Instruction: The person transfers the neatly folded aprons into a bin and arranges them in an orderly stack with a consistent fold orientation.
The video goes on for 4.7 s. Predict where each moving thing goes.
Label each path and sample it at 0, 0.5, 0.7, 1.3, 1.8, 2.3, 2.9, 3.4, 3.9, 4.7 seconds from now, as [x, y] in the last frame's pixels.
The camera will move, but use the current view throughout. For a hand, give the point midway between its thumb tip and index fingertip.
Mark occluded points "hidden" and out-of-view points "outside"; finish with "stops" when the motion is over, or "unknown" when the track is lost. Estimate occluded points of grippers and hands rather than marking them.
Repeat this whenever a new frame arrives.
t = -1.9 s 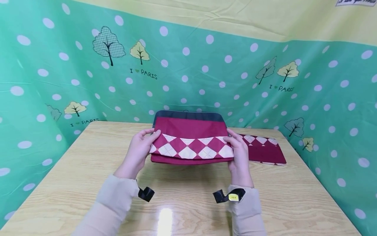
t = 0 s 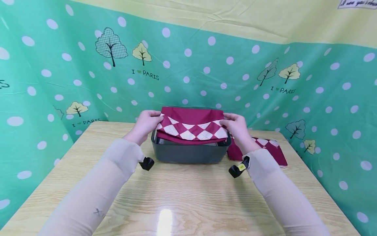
folded maroon apron with white diamond band: [192, 125] [188, 136] stops
left hand: [159, 115] [159, 120] [159, 122] [167, 121] [177, 121] [187, 128] [199, 140] [204, 149] [209, 157] [211, 164]
right hand: [220, 117] [219, 123] [220, 124] [223, 123] [233, 123] [244, 129] [249, 138] [250, 144] [255, 149] [261, 156]

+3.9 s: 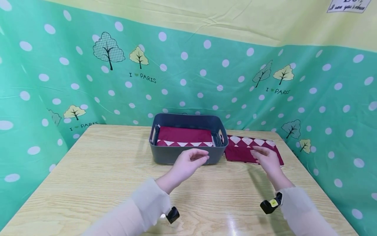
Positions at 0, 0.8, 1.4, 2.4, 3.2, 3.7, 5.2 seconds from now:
left hand: [206, 158] [208, 165] [211, 170] [218, 173] [224, 175] [229, 174] [231, 163]
right hand: [252, 149] [257, 156] [265, 159] [276, 164] [280, 165] [284, 164] [285, 163]

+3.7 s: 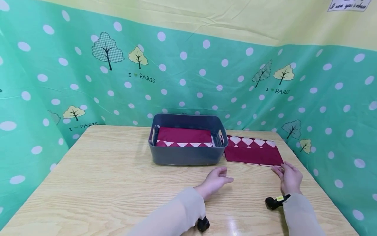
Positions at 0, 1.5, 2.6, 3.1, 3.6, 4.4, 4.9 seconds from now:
folded maroon apron with white diamond band: [253, 150] [253, 150] [253, 152] [255, 155] [255, 159] [256, 165] [256, 166]
left hand: [229, 174] [231, 163] [229, 166] [229, 169] [229, 173] [230, 183] [228, 181]
right hand: [285, 164] [286, 163] [287, 167] [289, 170] [291, 174] [294, 182] [298, 181]

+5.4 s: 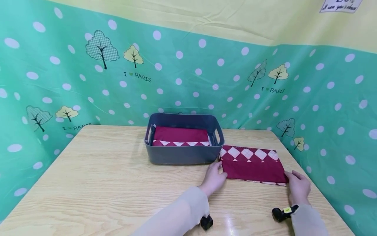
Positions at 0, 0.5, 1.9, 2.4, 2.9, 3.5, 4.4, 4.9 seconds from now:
folded maroon apron with white diamond band: [252, 165] [251, 164] [257, 176] [259, 180] [260, 181] [263, 177] [261, 167] [256, 160]
left hand: [223, 168] [225, 166] [223, 170] [228, 176] [229, 177] [233, 172] [231, 162] [225, 152]
right hand: [290, 171] [281, 167] [284, 177] [285, 177] [286, 177] [289, 174] [290, 163] [286, 156]

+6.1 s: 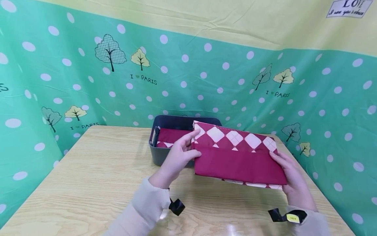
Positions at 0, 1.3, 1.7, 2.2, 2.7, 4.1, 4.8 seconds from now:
folded maroon apron with white diamond band: [238, 155] [205, 150] [201, 152] [200, 153] [199, 149] [197, 132] [195, 125]
left hand: [198, 141] [162, 138] [161, 138] [162, 139] [160, 137] [160, 123] [159, 118]
right hand: [269, 150] [239, 145] [235, 147] [234, 148] [233, 146] [229, 126] [226, 118]

